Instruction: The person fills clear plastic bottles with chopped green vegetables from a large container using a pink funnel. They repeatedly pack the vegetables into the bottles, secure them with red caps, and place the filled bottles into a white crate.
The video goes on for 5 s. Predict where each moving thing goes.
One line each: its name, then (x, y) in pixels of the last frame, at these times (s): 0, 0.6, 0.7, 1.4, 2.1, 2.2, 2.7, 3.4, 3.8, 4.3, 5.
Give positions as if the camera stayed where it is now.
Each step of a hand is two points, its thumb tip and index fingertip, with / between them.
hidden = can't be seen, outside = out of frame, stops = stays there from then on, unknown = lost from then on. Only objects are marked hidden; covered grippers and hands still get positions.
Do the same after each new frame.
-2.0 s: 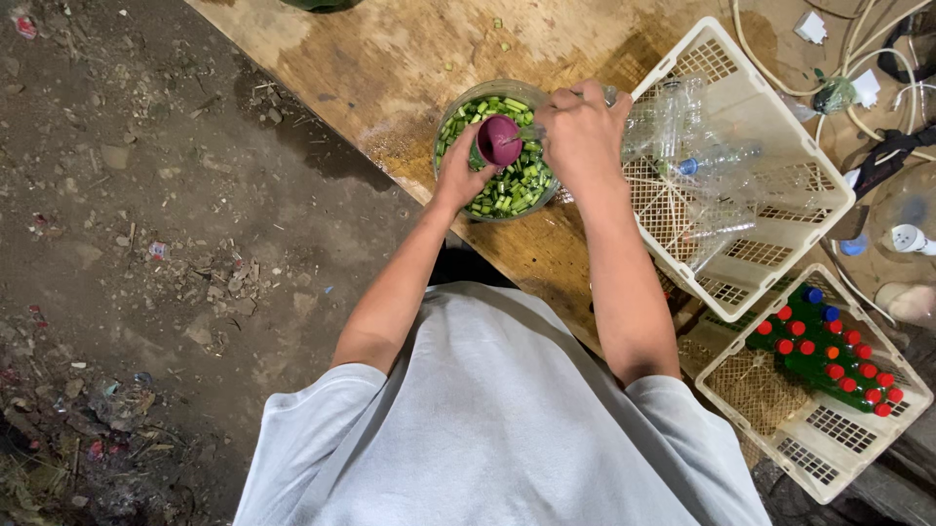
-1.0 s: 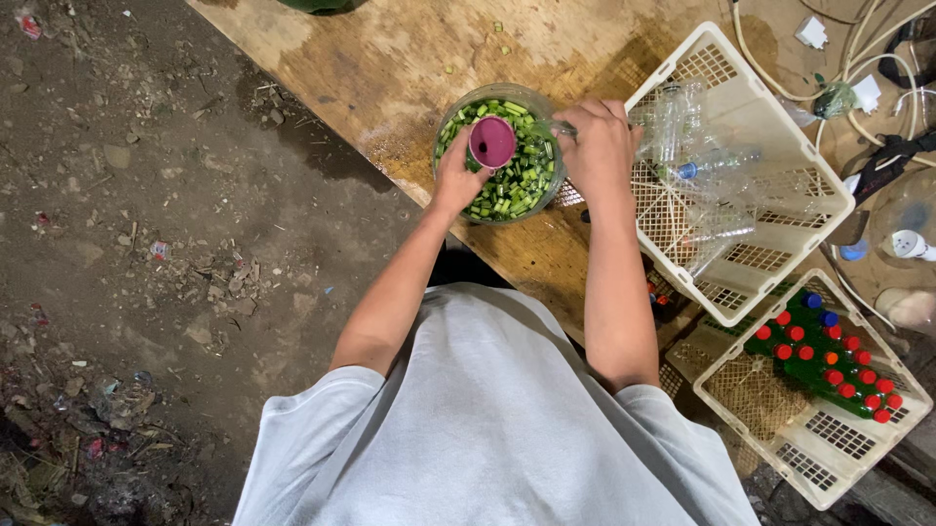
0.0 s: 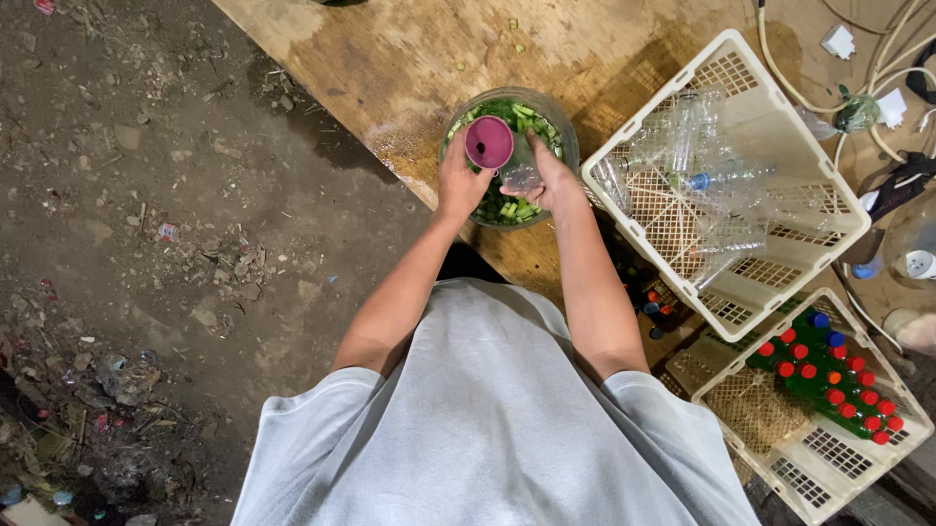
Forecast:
clear plastic scoop cup: (521, 171) (514, 196) (514, 196) (511, 199) (525, 153) (526, 148) (537, 146) stops
right hand: (531, 131)/(513, 158) (498, 168)/(515, 159) (496, 167)/(512, 163) (497, 179)/(519, 163) (511, 165)/(538, 137) (512, 157)/(537, 134) (531, 144)/(545, 108) (545, 137)/(545, 123) (544, 141)/(541, 128) (539, 149)/(536, 136) (539, 151)/(532, 143)

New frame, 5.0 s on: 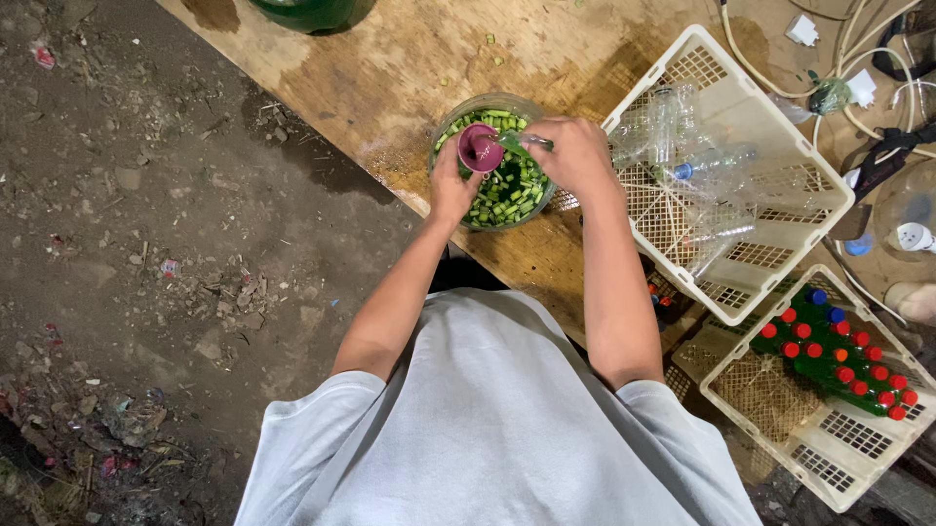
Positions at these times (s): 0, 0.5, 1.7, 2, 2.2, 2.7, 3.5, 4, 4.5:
clear plastic scoop cup: (529, 148) (524, 146) (520, 147) (518, 147) (517, 147) (519, 148) (526, 153) (512, 167) (492, 189)
right hand: (526, 148)/(519, 141) (529, 148)/(523, 140) (534, 152)/(528, 143) (529, 154)/(526, 146) (526, 151)/(523, 143) (528, 152)/(525, 144) (518, 155)/(520, 129) (509, 160)/(523, 130) (517, 129)/(507, 133)

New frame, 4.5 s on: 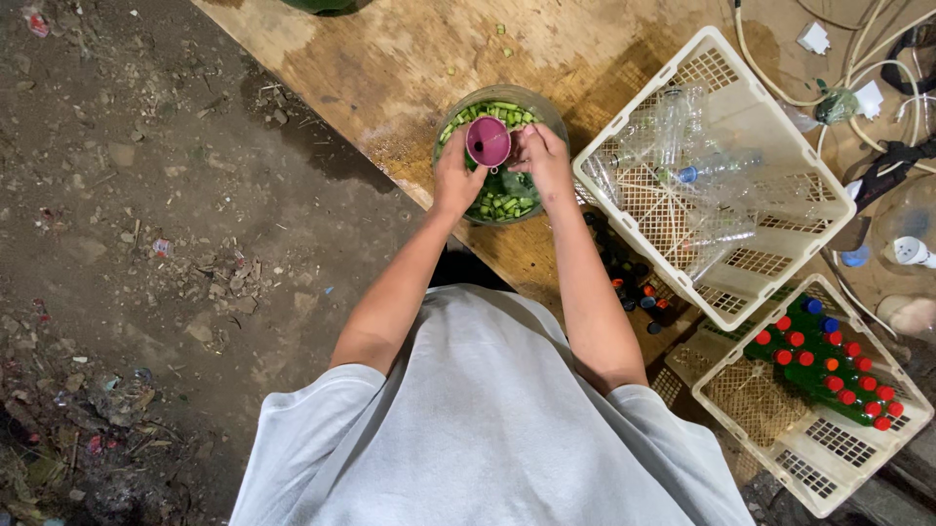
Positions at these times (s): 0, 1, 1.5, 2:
pink plastic funnel: (488, 142) (513, 122) (497, 141) hidden
left hand: (488, 157)/(468, 123) (484, 159)/(466, 124) (487, 155)/(470, 125) (498, 162)/(490, 129)
right hand: (527, 129)/(516, 132) (535, 125)/(524, 124) (517, 144)/(513, 140) (533, 161)/(527, 161)

